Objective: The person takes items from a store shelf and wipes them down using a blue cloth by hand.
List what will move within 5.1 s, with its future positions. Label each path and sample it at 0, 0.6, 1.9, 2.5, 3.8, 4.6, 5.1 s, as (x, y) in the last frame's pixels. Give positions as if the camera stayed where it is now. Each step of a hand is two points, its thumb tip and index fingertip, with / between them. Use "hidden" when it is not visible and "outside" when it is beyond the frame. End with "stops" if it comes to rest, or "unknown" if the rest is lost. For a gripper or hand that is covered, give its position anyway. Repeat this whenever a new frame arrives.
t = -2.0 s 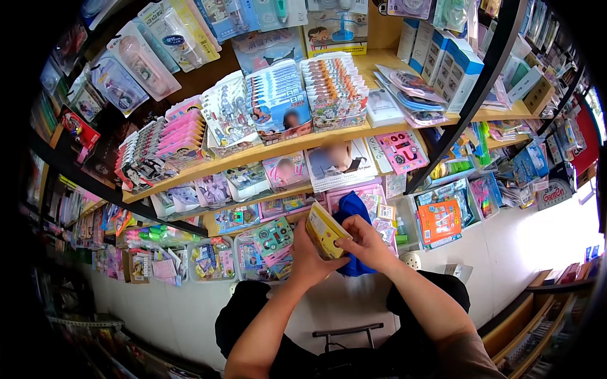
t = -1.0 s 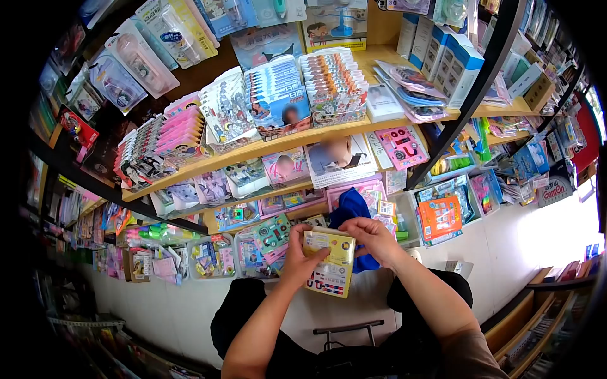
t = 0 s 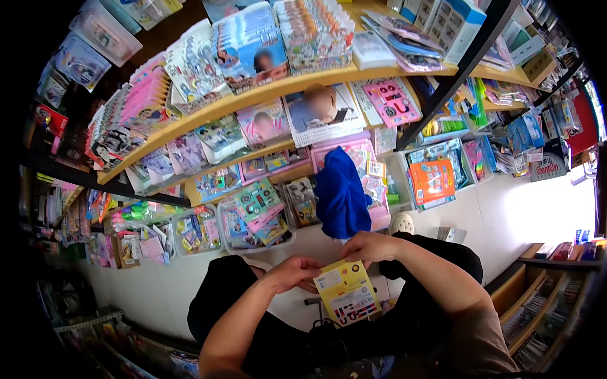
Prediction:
yellow magnet toy package: (347, 292) (348, 293) (346, 293) (343, 296) (334, 268) (294, 237) (305, 255)
blue cloth: (341, 194) (341, 194) (341, 194) (341, 194) (341, 194) (337, 189) (308, 202)
left hand: (320, 271)/(326, 269) (322, 271)/(327, 269) (325, 277)/(319, 271) (329, 284)/(332, 270) (314, 256)/(310, 245) (277, 223)/(279, 207) (277, 210)/(289, 201)
right hand: (347, 260)/(340, 260) (351, 259)/(350, 261) (352, 270)/(353, 263) (353, 271)/(348, 267) (345, 242)/(346, 237) (334, 209)/(340, 201) (299, 218)/(298, 207)

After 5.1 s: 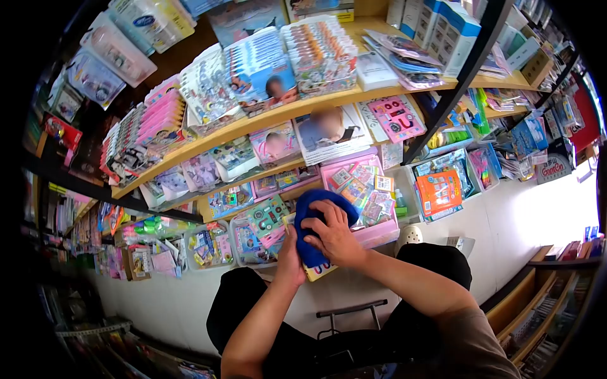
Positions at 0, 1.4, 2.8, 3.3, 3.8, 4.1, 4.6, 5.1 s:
yellow magnet toy package: (317, 268) (335, 254) (314, 230) (322, 247) (330, 235) (338, 231) (319, 224) (320, 223)
blue cloth: (320, 218) (347, 201) (370, 194) (319, 203) (336, 190) (351, 182) (360, 202) (359, 184)
left hand: (290, 226)/(301, 217) (303, 220)/(319, 216) (279, 217)/(291, 200) (293, 211)/(302, 196) (305, 208)/(311, 194) (312, 212)/(319, 200) (285, 209)/(295, 197) (293, 209)/(301, 197)
right hand: (311, 232)/(310, 223) (323, 209)/(329, 196) (392, 164)/(368, 164) (325, 217)/(339, 183) (339, 198)/(349, 185) (355, 185)/(356, 198) (368, 190)/(363, 202) (345, 206)/(348, 193)

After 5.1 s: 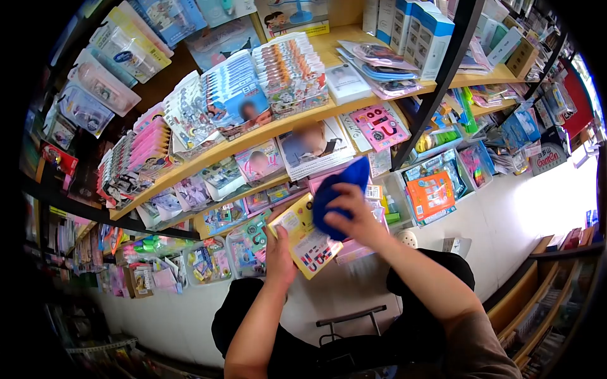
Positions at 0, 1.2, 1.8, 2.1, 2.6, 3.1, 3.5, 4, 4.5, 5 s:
yellow magnet toy package: (304, 237) (317, 237) (308, 240) (320, 256) (322, 274) (326, 275) (328, 269) (318, 263) (308, 258) (298, 252)
blue cloth: (340, 197) (344, 201) (329, 213) (335, 211) (332, 219) (336, 219) (331, 223) (328, 233) (330, 231) (328, 227)
left hand: (277, 226)/(285, 214) (285, 227)/(293, 213) (280, 223)/(291, 210) (288, 226)/(305, 214) (281, 219)/(313, 214) (278, 219)/(315, 216) (282, 219)/(315, 217) (294, 217)/(318, 219) (290, 219)/(310, 219) (270, 220)/(286, 218)
right hand: (327, 220)/(330, 207) (344, 193)/(353, 190) (318, 227)/(327, 215) (318, 233)/(324, 219) (313, 250)/(312, 238) (313, 250)/(312, 237) (313, 235)/(313, 224) (309, 282)/(304, 273) (317, 277)/(314, 269) (330, 268)/(325, 258)

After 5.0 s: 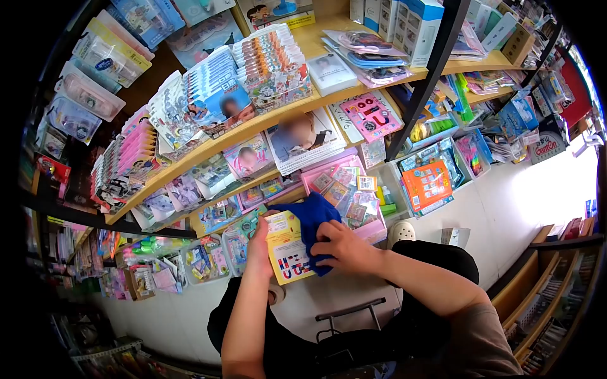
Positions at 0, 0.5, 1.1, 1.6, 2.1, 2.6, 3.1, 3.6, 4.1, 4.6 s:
yellow magnet toy package: (289, 248) (288, 241) (294, 227) (327, 221) (356, 220) (381, 204) (367, 207) (344, 250) hidden hidden
blue cloth: (315, 224) (320, 228) (340, 189) (340, 189) (340, 189) (338, 190) (321, 223) (323, 229) (311, 214) (308, 219)
left hand: (259, 217)/(276, 214) (255, 216)/(273, 212) (295, 230)/(294, 217) (280, 216)/(279, 200) (319, 209)/(327, 197) (336, 212)/(323, 204) (294, 213)/(285, 201) (340, 234)/(327, 210) (346, 241)/(335, 222) (348, 243)/(337, 228)
right hand: (322, 264)/(317, 254) (315, 262)/(316, 249) (329, 198)/(311, 221) (353, 196)/(331, 203) (388, 192)/(357, 202) (417, 183)/(384, 192) (401, 182)/(365, 190) (349, 203)/(318, 214) (355, 199)/(320, 207) (352, 198)/(316, 208)

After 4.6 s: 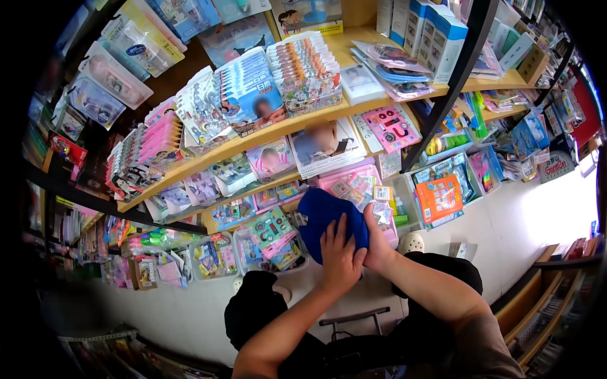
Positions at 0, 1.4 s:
blue cloth: (330, 222) (283, 254)
left hand: (364, 249)/(354, 233) (276, 231)/(273, 227)
right hand: (371, 205)/(336, 213) (338, 218)/(307, 228)

